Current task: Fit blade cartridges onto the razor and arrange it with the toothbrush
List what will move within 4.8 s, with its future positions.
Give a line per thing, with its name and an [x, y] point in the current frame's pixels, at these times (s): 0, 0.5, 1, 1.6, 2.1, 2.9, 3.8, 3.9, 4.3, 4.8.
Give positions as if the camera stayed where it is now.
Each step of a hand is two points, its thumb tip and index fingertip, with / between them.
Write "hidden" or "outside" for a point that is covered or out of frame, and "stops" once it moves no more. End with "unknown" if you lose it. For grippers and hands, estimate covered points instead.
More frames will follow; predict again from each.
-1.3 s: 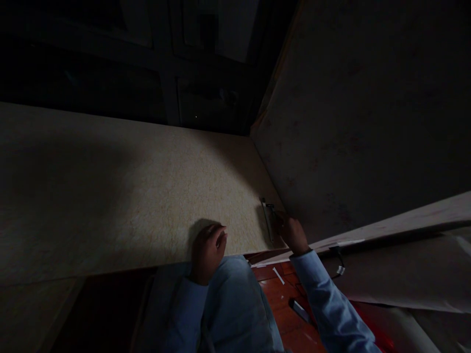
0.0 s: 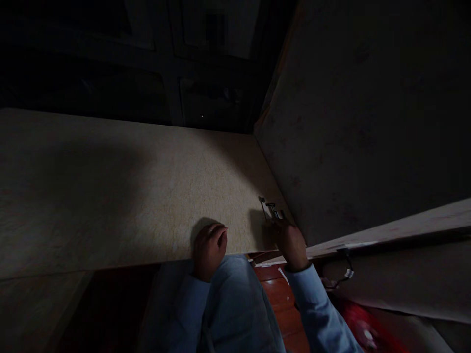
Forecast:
clear plastic cartridge case: hidden hidden hidden hidden hidden hidden hidden hidden [252, 206] [205, 240]
left hand: [224, 232]/[229, 231] [207, 228]/[212, 225] [206, 232]/[215, 228] [206, 234]/[214, 229] [206, 233]/[214, 229] [208, 232]/[215, 229] [209, 231]/[216, 229] [209, 232]/[216, 229] [214, 231]/[217, 223] [211, 240]/[215, 221]
right hand: [271, 226]/[268, 224] [213, 234]/[207, 232] [211, 241]/[209, 239] [211, 241]/[209, 239] [211, 241]/[208, 239] [287, 218]/[283, 211] [278, 201]/[274, 200] [278, 200]/[275, 198] [250, 213]/[251, 201] [211, 232]/[211, 220]

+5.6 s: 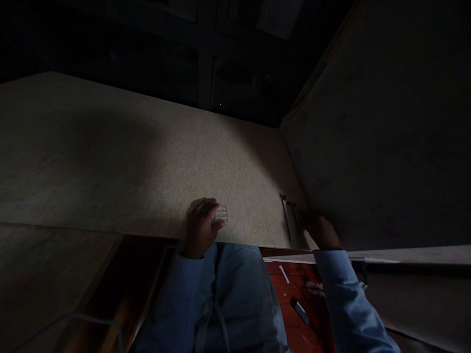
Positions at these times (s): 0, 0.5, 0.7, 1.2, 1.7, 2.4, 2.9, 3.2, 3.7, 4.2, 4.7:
clear plastic cartridge case: [220, 215] [220, 214] [221, 214] [220, 219] [220, 220] [219, 219] [224, 214] [223, 213] [221, 213] [221, 215] [199, 200]
blade cartridge with teal strip: [304, 217] [303, 217] [305, 216] [224, 214] [221, 217] [220, 217] [225, 215] [224, 214] [221, 211] [221, 216] [199, 201]
left hand: [223, 219]/[222, 207] [223, 218]/[222, 206] [223, 220]/[222, 207] [225, 220]/[222, 205] [225, 221]/[223, 206] [224, 220]/[225, 208] [225, 219]/[226, 215] [224, 218]/[225, 207] [222, 217]/[221, 204] [218, 221]/[220, 206] [195, 206]/[199, 192]
right hand: [306, 222]/[301, 223] [299, 217]/[300, 222] [302, 215]/[302, 219] [231, 218]/[223, 215] [226, 217]/[219, 216] [227, 225]/[219, 219] [293, 221]/[287, 216] [303, 219]/[300, 213] [298, 219]/[295, 214] stops

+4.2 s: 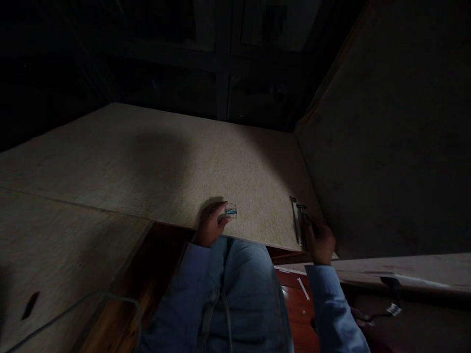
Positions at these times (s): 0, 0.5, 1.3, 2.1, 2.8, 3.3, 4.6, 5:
black and silver razor: [305, 221] [305, 220] [314, 219] [310, 219] [238, 211] [208, 203] [212, 197] [214, 197]
white toothbrush with dark bristles: [296, 221] [296, 221] [296, 221] [296, 221] [296, 221] [296, 221] [295, 211] [292, 215]
clear plastic cartridge case: [230, 212] [212, 198] stops
blade cartridge with teal strip: [230, 213] [213, 199] [214, 194] stops
left hand: [228, 217]/[230, 203] [209, 203]/[212, 191] [288, 231]/[302, 226] [284, 218]/[284, 212] [237, 201]/[239, 201] [215, 200]/[216, 201] [218, 193]/[220, 196] [217, 192]/[219, 191]
right hand: [308, 222]/[306, 218] [305, 222]/[306, 217] [313, 225]/[313, 214] [307, 222]/[305, 217] [239, 217]/[237, 212] [213, 205]/[211, 203] [293, 215]/[292, 214] [290, 215]/[288, 215]

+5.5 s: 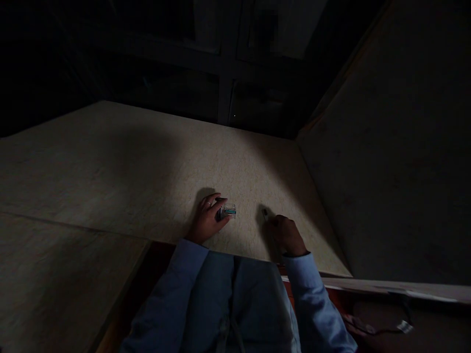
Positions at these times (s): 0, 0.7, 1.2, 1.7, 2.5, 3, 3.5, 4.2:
white toothbrush with dark bristles: [270, 225] [240, 224] [241, 223] [240, 223] [241, 225] [242, 227] stops
left hand: [228, 215]/[228, 202] [230, 219]/[231, 203] [228, 217]/[230, 203] [226, 214]/[228, 201] [219, 207]/[219, 198] [210, 205]/[212, 202] stops
right hand: [269, 224]/[267, 228] [246, 210]/[245, 217] [244, 212]/[244, 214] [248, 218]/[245, 220] [240, 226]/[236, 224] [242, 230]/[237, 226] [253, 230]/[250, 219] [281, 231]/[276, 227]

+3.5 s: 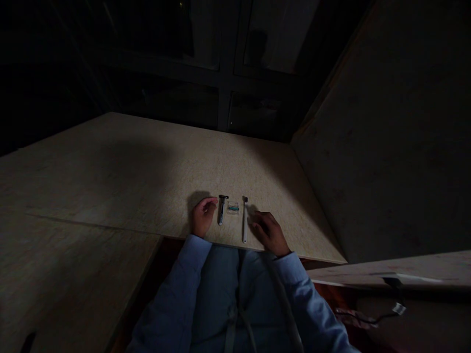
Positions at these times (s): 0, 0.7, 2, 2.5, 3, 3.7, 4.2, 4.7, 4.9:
black and silver razor: [222, 209] [222, 209] [222, 209] [222, 207] [216, 208] [250, 222] [249, 228] [258, 231] [255, 228]
left hand: [215, 202]/[216, 200] [217, 203]/[217, 200] [215, 203]/[217, 201] [223, 208]/[221, 200] [217, 212]/[216, 206] [254, 219]/[253, 206] [252, 217]/[255, 224] [265, 225]/[260, 235] [262, 225]/[255, 238]
right hand: [255, 223]/[252, 214] [280, 224]/[275, 221] [281, 223]/[276, 221] [282, 224]/[276, 222] [282, 224]/[276, 222] [282, 224]/[276, 223] [282, 224]/[276, 223] [277, 230]/[271, 218] [263, 230]/[259, 215]

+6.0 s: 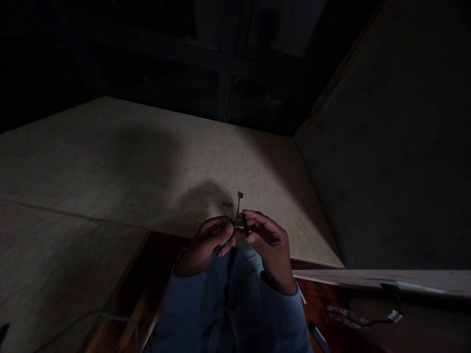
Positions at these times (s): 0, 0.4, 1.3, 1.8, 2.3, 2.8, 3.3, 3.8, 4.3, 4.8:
black and silver razor: [232, 233] [238, 237] [244, 229] [245, 241] [242, 239] [240, 240] [239, 249] [245, 248] stops
left hand: [233, 224]/[230, 239] [236, 229]/[234, 241] [245, 224]/[246, 236] [247, 237]/[250, 249] [243, 233]/[248, 245] [238, 229]/[238, 249] [241, 231]/[238, 260] [243, 233]/[241, 258] [242, 231]/[240, 256] [241, 232]/[238, 254]
right hand: [245, 234]/[245, 214] [250, 237]/[251, 217] [258, 228]/[254, 211] [261, 241]/[253, 220] [259, 240]/[252, 218] [249, 247]/[252, 218] [253, 253]/[253, 228] [255, 252]/[255, 227] stops

